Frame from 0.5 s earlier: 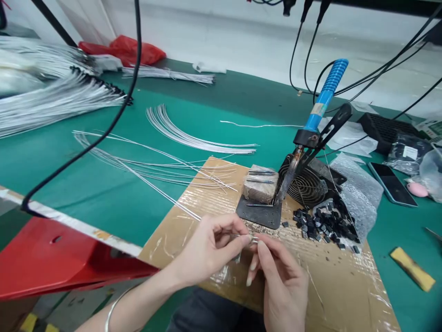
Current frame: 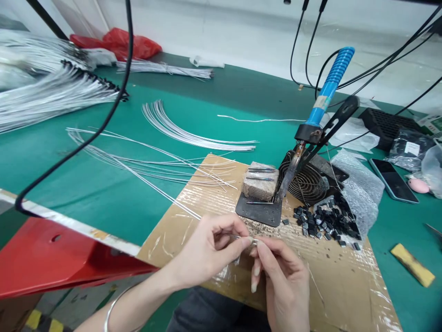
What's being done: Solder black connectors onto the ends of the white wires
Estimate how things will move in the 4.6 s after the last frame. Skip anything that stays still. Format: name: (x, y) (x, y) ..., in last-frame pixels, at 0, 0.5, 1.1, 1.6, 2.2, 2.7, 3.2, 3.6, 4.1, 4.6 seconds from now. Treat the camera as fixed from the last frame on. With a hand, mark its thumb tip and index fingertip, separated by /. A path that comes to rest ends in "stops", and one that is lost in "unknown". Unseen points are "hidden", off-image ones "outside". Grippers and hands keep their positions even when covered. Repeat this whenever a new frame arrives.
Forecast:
right hand: (261, 244)/(253, 244) (261, 248)/(252, 252) (262, 245)/(253, 247) (260, 245)/(252, 244) (258, 245)/(253, 241) (260, 244)/(253, 246) (261, 245)/(252, 245) (260, 245)/(253, 243) (260, 248)/(254, 253) (260, 244)/(251, 247)

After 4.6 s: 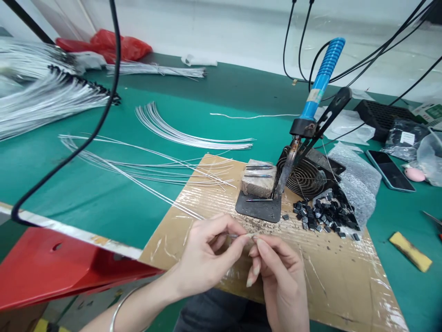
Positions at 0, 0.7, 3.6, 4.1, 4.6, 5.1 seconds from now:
pair of white wires: hidden hidden (176, 138) (161, 134) (109, 174) (116, 195)
left hand: (245, 233)/(242, 248) (245, 233)/(242, 248) (222, 134)/(220, 137) (215, 118)/(219, 124) (184, 198)/(183, 211) (197, 234)/(195, 247)

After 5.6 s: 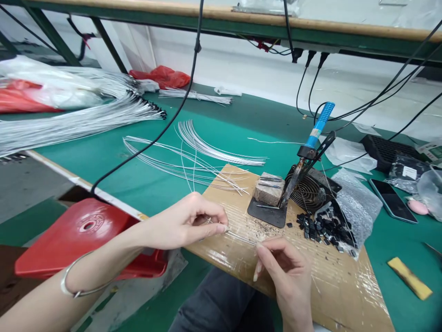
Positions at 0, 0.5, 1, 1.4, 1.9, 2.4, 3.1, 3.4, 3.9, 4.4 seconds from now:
pair of white wires: (190, 184) (208, 183) (214, 180) (214, 181) (214, 180) (210, 180) (207, 182) stops
left hand: (229, 226)/(219, 238) (254, 243)/(254, 252) (266, 227)/(258, 235) (264, 225)/(257, 233) (266, 227)/(256, 236) (267, 226)/(256, 234) (263, 230)/(254, 239) (264, 226)/(255, 236) (264, 225)/(256, 236) (265, 222)/(258, 232)
right hand: (258, 247)/(256, 257) (264, 245)/(260, 260) (279, 234)/(269, 236) (262, 235)/(260, 241) (274, 232)/(267, 233) (270, 231)/(266, 229) (269, 231)/(264, 236) (271, 230)/(265, 233) (271, 228)/(266, 232) (274, 226)/(267, 227)

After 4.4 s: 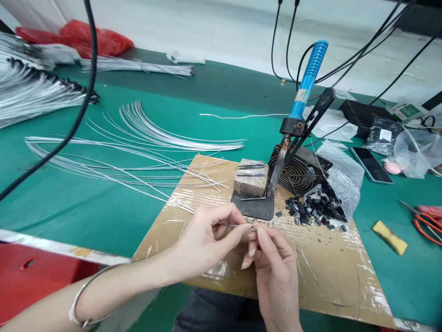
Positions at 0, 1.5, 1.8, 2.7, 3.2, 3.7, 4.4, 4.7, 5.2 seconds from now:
pair of white wires: (152, 191) (150, 190) (149, 189) (148, 189) (147, 190) (148, 191) (146, 192) (146, 192) (134, 170)
left hand: (251, 225)/(244, 237) (250, 227)/(245, 237) (248, 227)/(243, 235) (248, 226)/(242, 235) (249, 227)/(243, 236) (248, 229)/(242, 237) (250, 226)/(242, 236) (247, 225)/(239, 235) (227, 192)/(225, 201)
right hand: (261, 231)/(253, 231) (258, 233)/(252, 235) (256, 233)/(252, 234) (255, 232)/(249, 234) (255, 232)/(252, 235) (257, 233)/(253, 235) (259, 231)/(250, 234) (263, 227)/(257, 230) (310, 237)/(300, 236)

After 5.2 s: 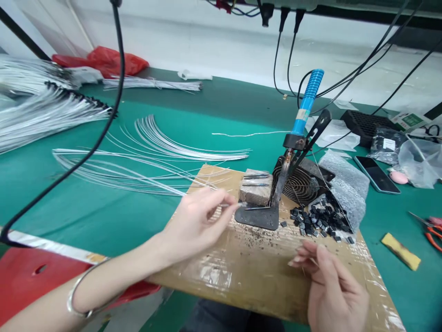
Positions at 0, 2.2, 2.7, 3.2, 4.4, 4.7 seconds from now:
pair of white wires: hidden (180, 148) (179, 148) (155, 144) (165, 182) (168, 185)
left hand: (234, 202)/(232, 211) (231, 153)/(232, 147) (230, 149)/(230, 143) (205, 147)/(200, 153) (203, 231)/(193, 239) (208, 235)/(199, 243)

